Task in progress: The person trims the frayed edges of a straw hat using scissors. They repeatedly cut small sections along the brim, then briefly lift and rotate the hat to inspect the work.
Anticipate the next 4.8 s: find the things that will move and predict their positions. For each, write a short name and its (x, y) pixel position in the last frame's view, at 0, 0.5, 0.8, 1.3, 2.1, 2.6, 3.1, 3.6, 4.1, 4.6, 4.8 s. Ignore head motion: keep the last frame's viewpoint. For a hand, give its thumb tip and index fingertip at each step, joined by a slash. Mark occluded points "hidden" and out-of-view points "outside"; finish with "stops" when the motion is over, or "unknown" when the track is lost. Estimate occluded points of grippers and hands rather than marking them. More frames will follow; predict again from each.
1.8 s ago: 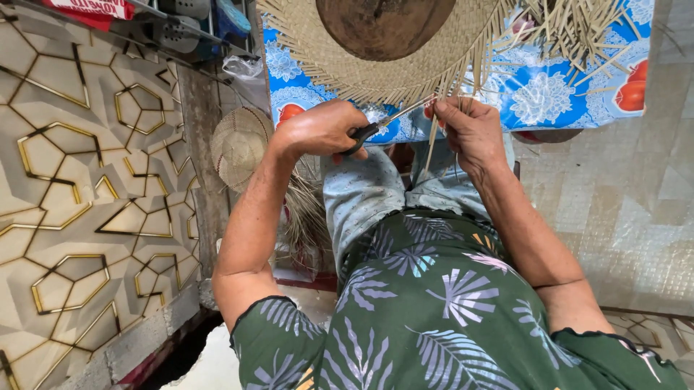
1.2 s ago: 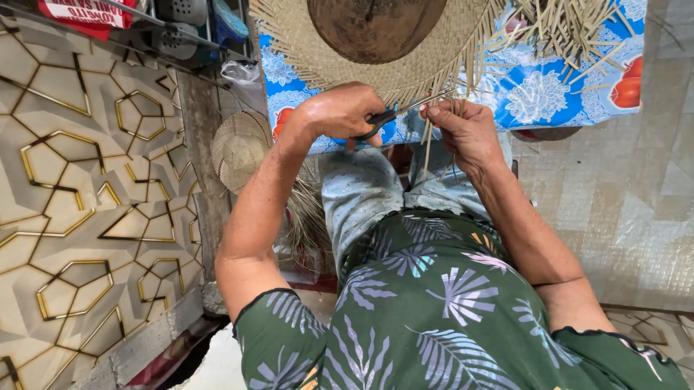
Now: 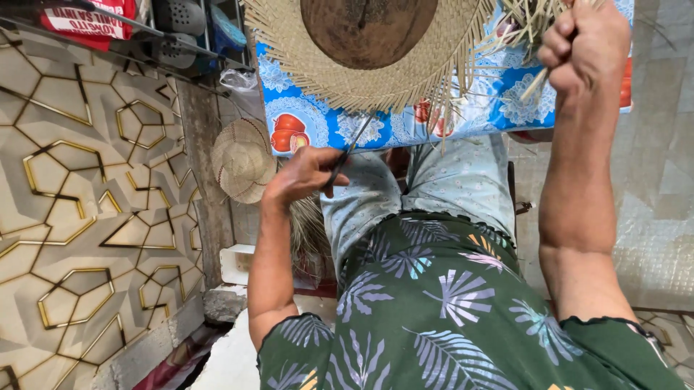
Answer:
black-handled scissors: (349, 151) (349, 154) (358, 158) (365, 157) (383, 132) (393, 120) (405, 112) (405, 112) (379, 124) (354, 137) (358, 140)
woven straw strip ends: (447, 114) (447, 114) (447, 114) (435, 113) (440, 135) (440, 136) (442, 137) (443, 137) (513, 99) hidden hidden
left hand: (349, 182)/(352, 170) (355, 189)/(354, 173) (369, 187)/(368, 168) (374, 189)/(372, 170) (376, 174)/(363, 161) (383, 160)/(367, 147) (392, 148)/(376, 138) (391, 147)/(376, 140) (371, 160)/(351, 145) (355, 168)/(345, 160) (361, 172)/(360, 161)
right hand: (574, 1)/(577, 17) (566, 4)/(570, 3) (458, 105)/(454, 92) (444, 88)/(444, 91) (434, 100)/(436, 101) (435, 103)/(436, 105) (436, 103)/(438, 106) (435, 104)/(439, 106) (508, 59)/(510, 61) unknown

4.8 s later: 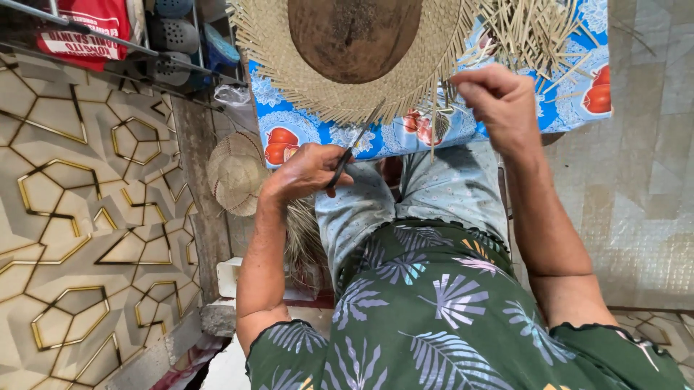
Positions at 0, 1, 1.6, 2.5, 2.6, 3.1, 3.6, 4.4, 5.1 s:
black-handled scissors: (349, 151) (350, 157) (351, 156) (351, 157) (351, 157) (362, 151) (381, 131) (396, 120) (408, 111)
long straw strip end: (434, 124) (433, 133) (433, 125) (433, 125) (433, 125) (440, 134) (451, 130) (452, 138) (455, 135)
left hand: (353, 181)/(352, 171) (357, 190)/(352, 178) (353, 185)/(354, 176) (354, 186)/(351, 178) (354, 186)/(353, 176) (361, 181)/(342, 172) (381, 175)/(361, 162) (388, 160)/(371, 145) (394, 139)/(385, 136)
right hand: (462, 85)/(455, 81) (440, 129)/(449, 134) (461, 86)/(449, 80) (455, 84)/(445, 81) (454, 82)/(447, 82) (432, 99)/(441, 99) (436, 90)/(438, 92) (439, 99)/(438, 104) (439, 100)/(439, 102)

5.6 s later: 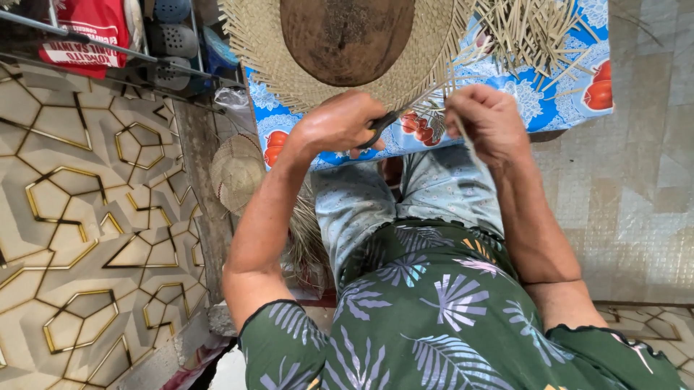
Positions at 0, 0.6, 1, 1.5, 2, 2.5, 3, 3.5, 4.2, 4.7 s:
black-handled scissors: (395, 115) (351, 138) (353, 148) (367, 142) (399, 127) (423, 106) (421, 106) (347, 169) (348, 180) (348, 183)
short straw strip ends: hidden (450, 85) (452, 89) (456, 106) (463, 119) (463, 121) (466, 122) hidden hidden hidden
left hand: (386, 147)/(373, 141) (353, 169)/(340, 164) (356, 179)/(335, 173) (366, 174)/(349, 168) (402, 170)/(379, 158) (428, 144)/(402, 137) (417, 138)/(401, 137) (356, 195)/(356, 183) (364, 207)/(362, 193) (363, 209)/(361, 194)
right hand: (450, 97)/(451, 100) (506, 41)/(495, 35) (451, 67)/(447, 79) (443, 79)/(445, 82) (448, 88)/(449, 91) (449, 90)/(450, 92) (451, 91)/(452, 91) (525, 25)/outside (401, 134)/(406, 118) (396, 129)/(402, 127)

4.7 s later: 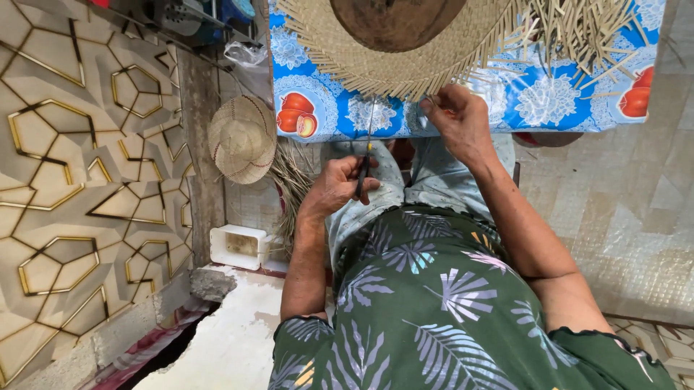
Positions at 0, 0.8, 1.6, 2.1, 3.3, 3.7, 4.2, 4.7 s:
black-handled scissors: (368, 155) (376, 161) (395, 126) (402, 121) (368, 143) (372, 159) (375, 163) (390, 150)
left hand: (380, 185)/(379, 169) (378, 193)/(369, 183) (401, 160)/(378, 156) (405, 152)/(383, 151) (369, 172)/(359, 172) (374, 188)/(354, 182) (378, 195)/(364, 188) (395, 180)/(377, 172)
right hand: (425, 105)/(432, 104) (429, 96)/(430, 101) (435, 97)/(433, 103) (435, 97)/(434, 104) (593, 30)/(602, 15) (473, 93)/(473, 86) (445, 90)/(462, 93) (450, 93)/(448, 100)

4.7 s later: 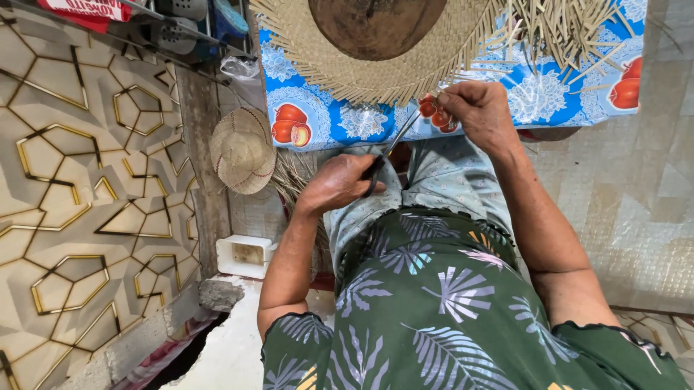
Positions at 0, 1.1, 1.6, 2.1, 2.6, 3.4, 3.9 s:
black-handled scissors: (383, 157) (412, 119) (415, 119) (416, 120) (413, 124) (382, 150) (383, 156)
left hand: (389, 186)/(372, 179) (420, 152)/(396, 151) (424, 150)/(398, 149) (425, 148)/(407, 147) (410, 147)/(402, 153) (389, 179)/(383, 179) (391, 185)/(379, 184)
right hand: (437, 98)/(436, 105) (437, 97)/(437, 104) (439, 97)/(438, 104) (439, 97)/(438, 104) (438, 101)/(436, 108) (573, 11)/outside (459, 86)/(469, 78)

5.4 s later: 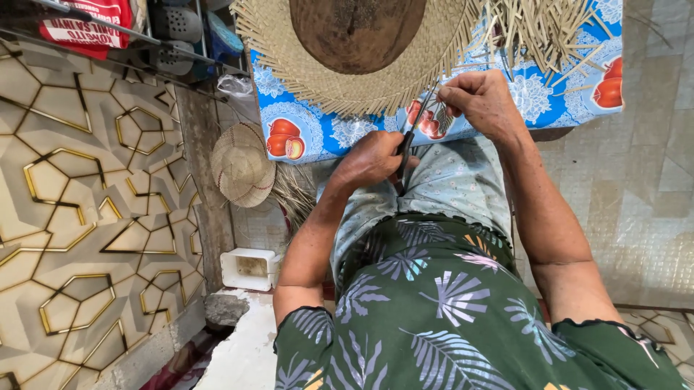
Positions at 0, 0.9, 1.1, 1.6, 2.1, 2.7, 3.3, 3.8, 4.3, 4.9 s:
black-handled scissors: (411, 132) (417, 126) (406, 145) (384, 157) (389, 161) (391, 164) (424, 141) (431, 125) (436, 117) (409, 161)
left hand: (420, 163)/(399, 163) (423, 157)/(408, 157) (415, 174)/(401, 173) (393, 188)/(384, 188) (395, 191)/(390, 189) (398, 193)/(394, 190) (434, 171)/(419, 171) (441, 154)/(423, 157) (443, 145)/(440, 143) (412, 194)/(404, 191)
right hand: (440, 90)/(443, 105) (444, 96)/(445, 108) (477, 90)/(470, 93) (522, 29)/(516, 30) (455, 80)/(463, 78) (454, 82)/(463, 78) (459, 78)/(456, 89) (455, 80)/(454, 91) (456, 82)/(455, 94) (532, 38)/(518, 37)

